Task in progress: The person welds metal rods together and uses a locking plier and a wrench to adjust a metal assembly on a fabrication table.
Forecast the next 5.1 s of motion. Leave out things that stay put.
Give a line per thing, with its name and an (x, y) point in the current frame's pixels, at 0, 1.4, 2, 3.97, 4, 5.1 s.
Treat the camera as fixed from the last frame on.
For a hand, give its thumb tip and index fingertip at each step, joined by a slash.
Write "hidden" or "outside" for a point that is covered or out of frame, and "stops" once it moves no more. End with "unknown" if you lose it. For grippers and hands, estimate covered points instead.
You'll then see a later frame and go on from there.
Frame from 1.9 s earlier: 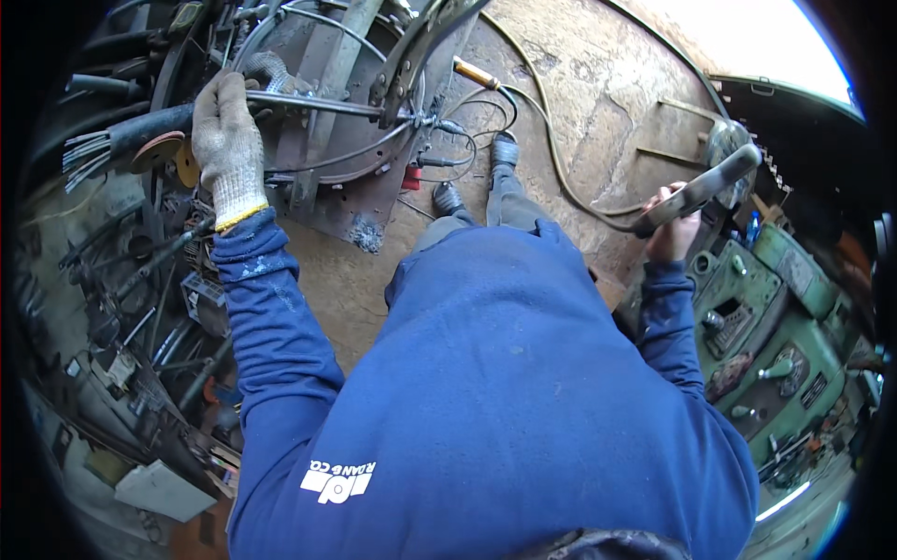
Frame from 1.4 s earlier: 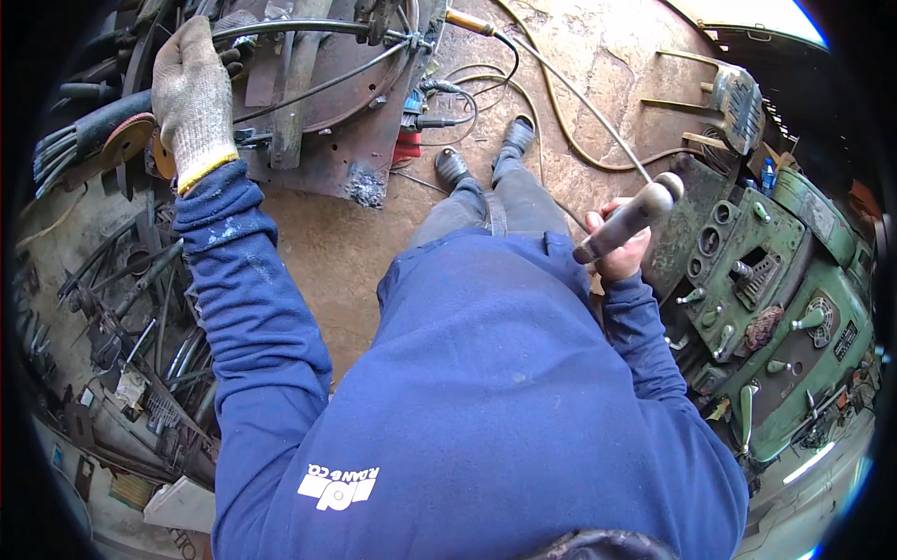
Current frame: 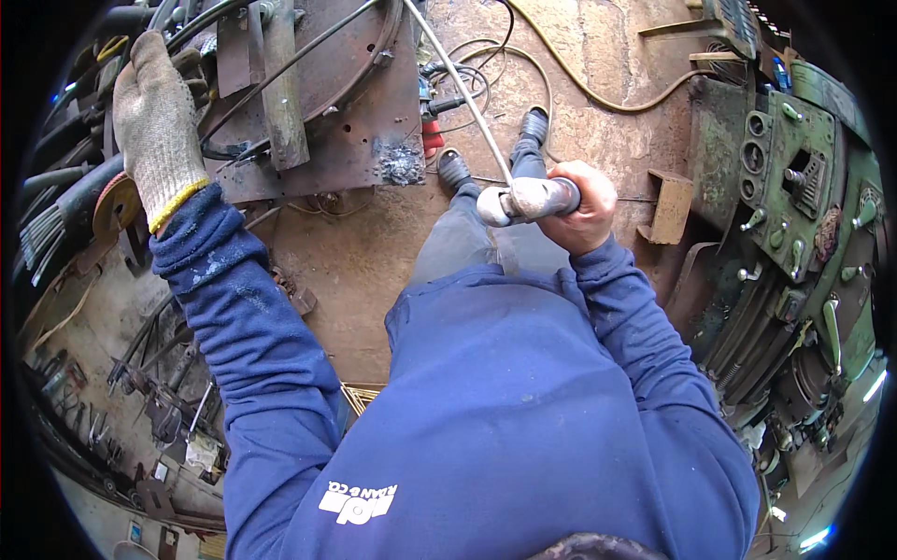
welding electrode holder with rod: (530, 199) (502, 179) (496, 179) outside outside (544, 1)
right hand: (528, 195)/(548, 175) (504, 183)/(527, 163) (508, 183)/(527, 165) (572, 49)/(580, 36) (569, 42)/(578, 31) outside

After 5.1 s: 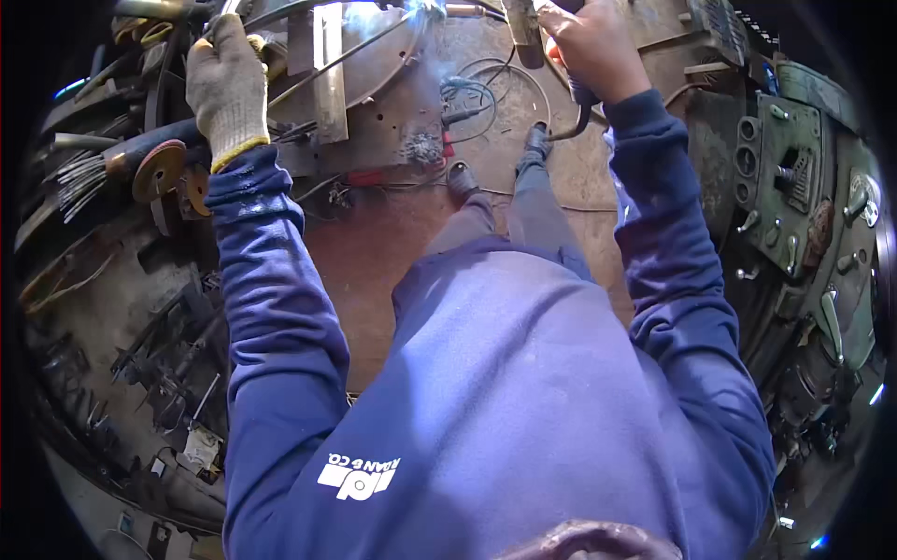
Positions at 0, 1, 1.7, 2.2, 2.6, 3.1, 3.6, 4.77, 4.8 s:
welding electrode holder with rod: (540, 20) (542, 169) (525, 158) (522, 158) (521, 165) (521, 164) (519, 159) (532, 180) (530, 179)
left hand: (227, 15)/(245, 42) (225, 15)/(240, 36) (227, 13)/(242, 33) (229, 12)/(245, 33) (223, 17)/(246, 38) (227, 12)/(245, 32) (234, 9)/(246, 33) (228, 11)/(234, 23) (227, 13)/(234, 26)
right hand: (531, 7)/outside (522, 186)/(534, 160) (513, 178)/(525, 156) (510, 178)/(524, 154) (522, 165)/(526, 151) (507, 178)/(533, 157) (509, 174)/(529, 155) (530, 186)/(532, 169) (522, 186)/(533, 168)

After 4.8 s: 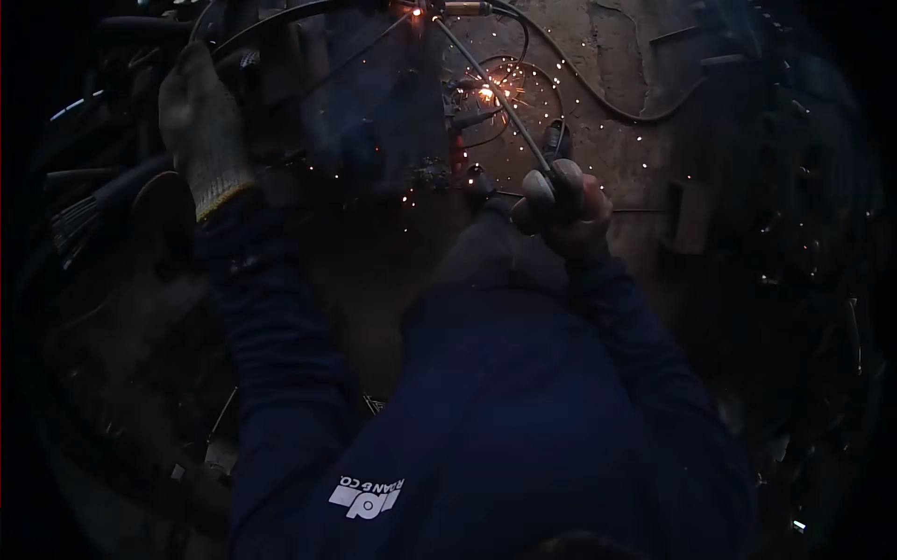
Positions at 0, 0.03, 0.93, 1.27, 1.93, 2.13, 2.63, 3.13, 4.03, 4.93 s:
welding electrode holder with rod: (551, 193) (549, 194) (631, 161) (633, 134) (592, 163) (577, 184) (529, 186) (511, 175) stops
left hand: (196, 42)/(209, 51) (195, 45)/(210, 54) (197, 48)/(218, 63) (190, 57)/(207, 69) (207, 45)/(218, 56) (213, 30)/(229, 47) (206, 32)/(218, 45) (195, 43)/(213, 55) stops
right hand: (548, 201)/(550, 181) (540, 202)/(551, 180) (596, 187)/(615, 165) (607, 164)/(621, 141) (562, 187)/(580, 165) (539, 205)/(561, 185) (500, 210)/(518, 186) (493, 189)/(507, 168) (495, 178)/(507, 155) (496, 185)/(516, 170)

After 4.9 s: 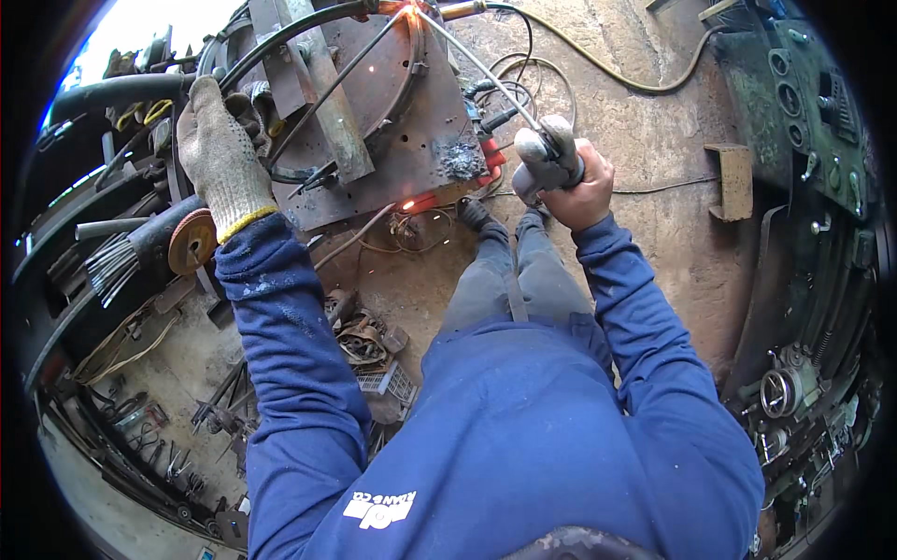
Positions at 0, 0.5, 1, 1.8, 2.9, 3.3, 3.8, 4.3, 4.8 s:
welding electrode holder with rod: (545, 158) (538, 152) (537, 150) (560, 153) (534, 145) (601, 158) (704, 179) (744, 87) outside
left hand: (204, 81)/(224, 90) (205, 80)/(224, 88) (206, 79)/(226, 89) (205, 79)/(222, 90) (209, 77)/(226, 88) (209, 78)/(228, 88) (222, 66)/(236, 79) (211, 93)/(216, 108) (215, 104)/(218, 118)
right hand: (533, 171)/(550, 152) (529, 165)/(541, 146) (531, 164)/(542, 144) (536, 175)/(559, 149) (531, 166)/(537, 141) (564, 183)/(584, 157) (670, 197)/(685, 170) (733, 118)/(728, 88) outside

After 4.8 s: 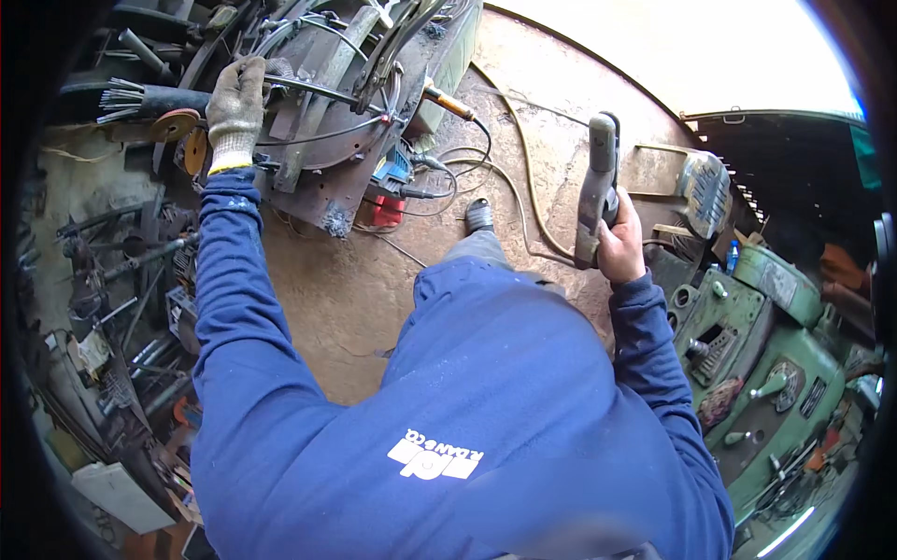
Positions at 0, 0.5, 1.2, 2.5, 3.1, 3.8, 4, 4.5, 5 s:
welding electrode holder with rod: (598, 185) (589, 96) (523, 69) (503, 75) (522, 71) (506, 80) stops
left hand: (260, 59)/(254, 61) (278, 70)/(224, 81) (258, 84)/(206, 100) (256, 88)/(215, 94) (253, 92)/(208, 104) (251, 97)/(211, 104) (252, 97)/(210, 103) (251, 90)/(210, 100) (255, 89)/(208, 102)
right hand: (585, 216)/(589, 193) (582, 127)/(578, 109) (540, 100)/(521, 84) (518, 102)/(504, 87) (532, 106)/(515, 88) (521, 111)/(505, 93) (519, 113)/(501, 94) (522, 106)/(503, 89) (524, 111)/(512, 99)

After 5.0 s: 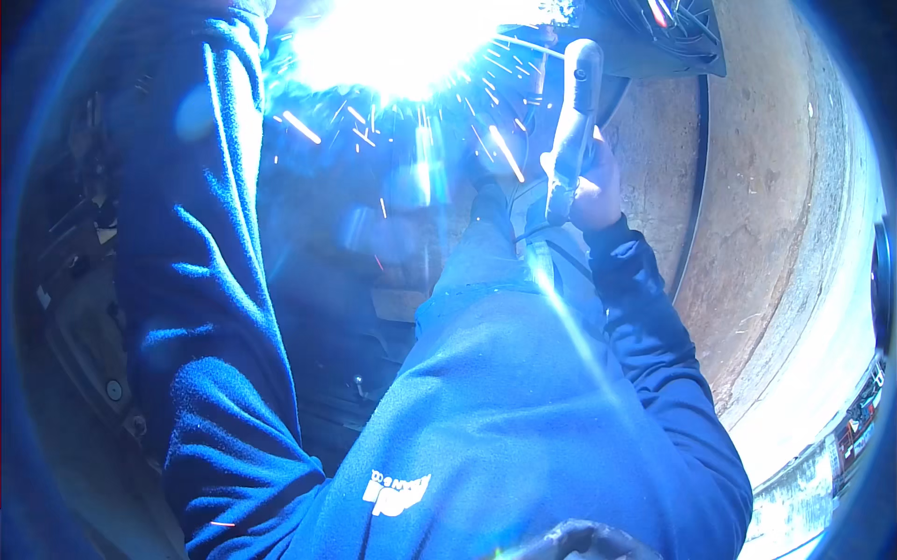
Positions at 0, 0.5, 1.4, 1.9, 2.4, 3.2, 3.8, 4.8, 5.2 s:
welding electrode holder with rod: (573, 126) (601, 158) (575, 136) (570, 132) (568, 130) (644, 221) (712, 244) hidden hidden
right hand: (546, 162)/(557, 142) (559, 184)/(579, 158) (540, 166)/(559, 142) (536, 163)/(556, 137) (535, 162)/(552, 139) (605, 227)/(621, 218) (675, 234)/(698, 231) unknown

